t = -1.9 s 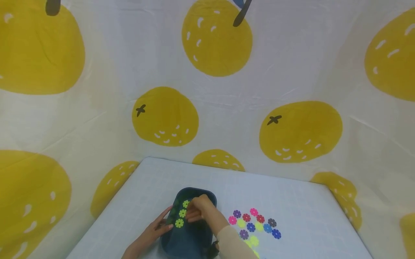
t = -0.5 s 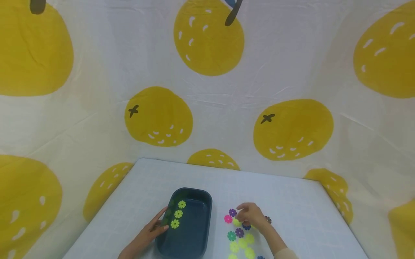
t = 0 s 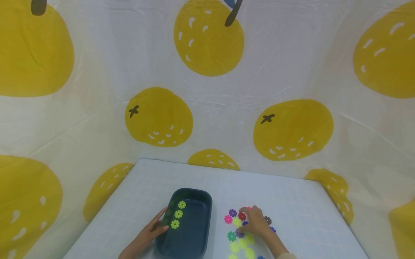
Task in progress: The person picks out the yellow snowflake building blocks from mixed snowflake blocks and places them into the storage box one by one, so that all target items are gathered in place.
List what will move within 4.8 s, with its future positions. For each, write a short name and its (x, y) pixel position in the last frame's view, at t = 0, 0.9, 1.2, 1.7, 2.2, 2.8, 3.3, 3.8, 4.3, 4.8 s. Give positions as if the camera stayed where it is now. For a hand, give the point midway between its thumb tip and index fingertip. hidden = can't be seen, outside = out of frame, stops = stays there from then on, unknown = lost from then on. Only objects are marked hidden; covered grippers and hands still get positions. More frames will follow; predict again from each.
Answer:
yellow snowflake block: (237, 222) (237, 222) (236, 222) (236, 218) (235, 213) (237, 212) (239, 209) (231, 199) (218, 196) (205, 196)
right hand: (238, 224) (236, 225) (237, 225) (235, 222) (236, 213) (240, 212) (241, 209) (232, 199) (218, 196) (204, 195)

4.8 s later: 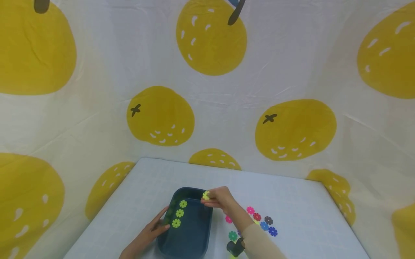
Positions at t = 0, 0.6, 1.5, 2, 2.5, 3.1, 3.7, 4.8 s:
yellow snowflake block: (206, 196) (192, 201) (181, 216) (178, 223) (177, 229) (177, 230) (176, 231) (173, 233)
right hand: (206, 195) (191, 201) (182, 214) (182, 218) (182, 223) (181, 224) (179, 226) (182, 222)

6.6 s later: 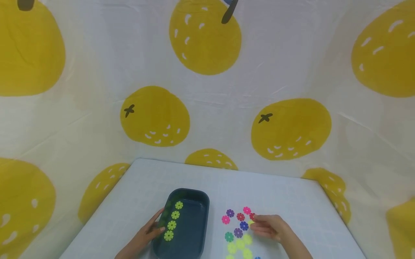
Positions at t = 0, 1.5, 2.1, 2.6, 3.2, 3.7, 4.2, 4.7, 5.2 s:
yellow snowflake block: (251, 223) (251, 223) (251, 223) (251, 223) (251, 223) (251, 224) (252, 225) (254, 218) (254, 214)
right hand: (256, 221) (252, 227) (252, 229) (252, 228) (252, 227) (252, 228) (252, 229) (256, 220) (257, 215)

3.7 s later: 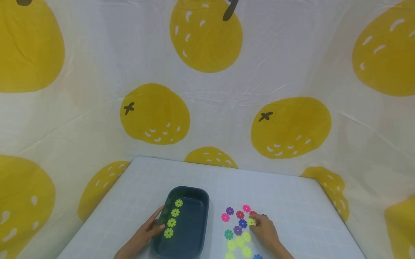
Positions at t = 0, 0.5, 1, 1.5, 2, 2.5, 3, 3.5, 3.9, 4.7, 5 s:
yellow snowflake block: (251, 222) (251, 222) (253, 216) (254, 212) (253, 210) (252, 209) (248, 206) (241, 200) (235, 198) (224, 201) (219, 201)
right hand: (251, 226) (251, 227) (256, 217) (257, 213) (256, 211) (255, 210) (250, 207) (243, 200) (237, 198) (224, 200) (219, 200)

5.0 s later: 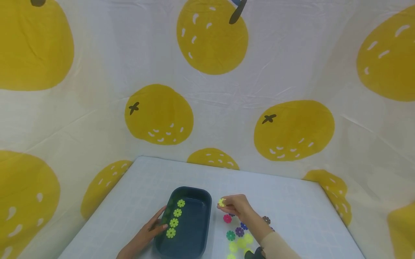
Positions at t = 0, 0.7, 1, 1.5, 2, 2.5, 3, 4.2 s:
yellow snowflake block: (222, 202) (213, 202) (208, 200) (199, 201) (194, 203) (189, 207) (179, 223) (171, 242)
right hand: (222, 201) (213, 201) (208, 200) (198, 200) (192, 202) (187, 207) (178, 222) (171, 241)

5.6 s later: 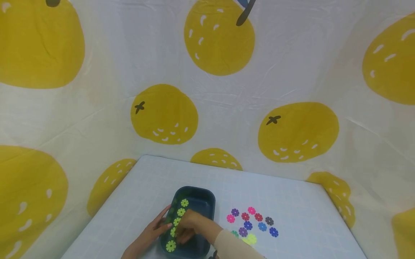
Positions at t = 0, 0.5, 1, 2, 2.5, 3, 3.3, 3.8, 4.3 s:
right hand: (175, 236) (182, 221) (206, 209) (251, 229) (255, 235) (254, 240) stops

